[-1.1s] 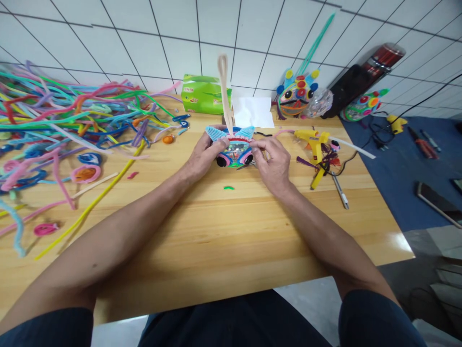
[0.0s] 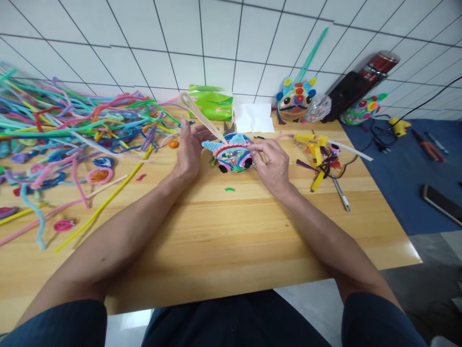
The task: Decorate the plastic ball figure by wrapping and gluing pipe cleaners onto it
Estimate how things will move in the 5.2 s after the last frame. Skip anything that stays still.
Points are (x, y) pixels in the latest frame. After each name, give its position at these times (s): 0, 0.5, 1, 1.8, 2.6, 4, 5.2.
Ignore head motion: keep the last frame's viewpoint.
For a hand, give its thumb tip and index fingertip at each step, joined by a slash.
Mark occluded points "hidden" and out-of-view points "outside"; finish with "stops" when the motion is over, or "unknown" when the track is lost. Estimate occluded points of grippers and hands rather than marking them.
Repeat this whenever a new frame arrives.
pipe-cleaner decorated ball figure: (234, 153) (232, 156) (231, 158) (227, 150) (232, 151) (204, 129) (196, 112)
green and yellow handled pliers: (229, 129) (229, 129) (229, 129) (229, 129) (229, 129) (229, 129) (278, 171)
left hand: (189, 114)/(211, 129) (223, 119)/(221, 117) (246, 129)/(244, 118) (231, 162)/(234, 135) (237, 168)/(237, 134) (207, 131)/(194, 111) (201, 120)/(181, 89)
right hand: (253, 150)/(245, 151) (249, 152)/(242, 153) (246, 155)/(242, 152) (238, 161)/(240, 162) (244, 164)/(246, 168) (256, 158)/(260, 151) (280, 194)/(277, 193)

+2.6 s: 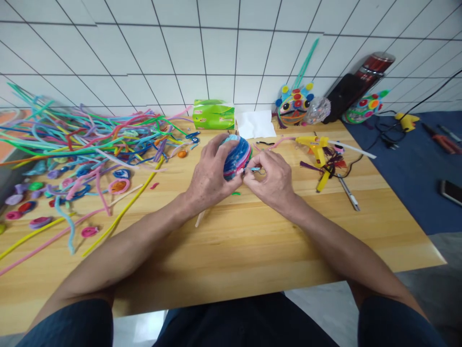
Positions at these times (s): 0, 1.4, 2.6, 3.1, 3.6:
pipe-cleaner decorated ball figure: (236, 157) (209, 139) (202, 125) (197, 120) (190, 117)
green and yellow handled pliers: (233, 138) (233, 138) (280, 174) (285, 186) (235, 154)
left hand: (242, 173)/(239, 142) (212, 140)/(199, 123) (206, 131)/(188, 106) (207, 135)/(177, 95) (204, 133)/(168, 90)
right hand: (248, 169)/(250, 173) (260, 163)/(263, 156) (284, 196)/(282, 195) (277, 203)/(272, 191) (241, 174)/(236, 153)

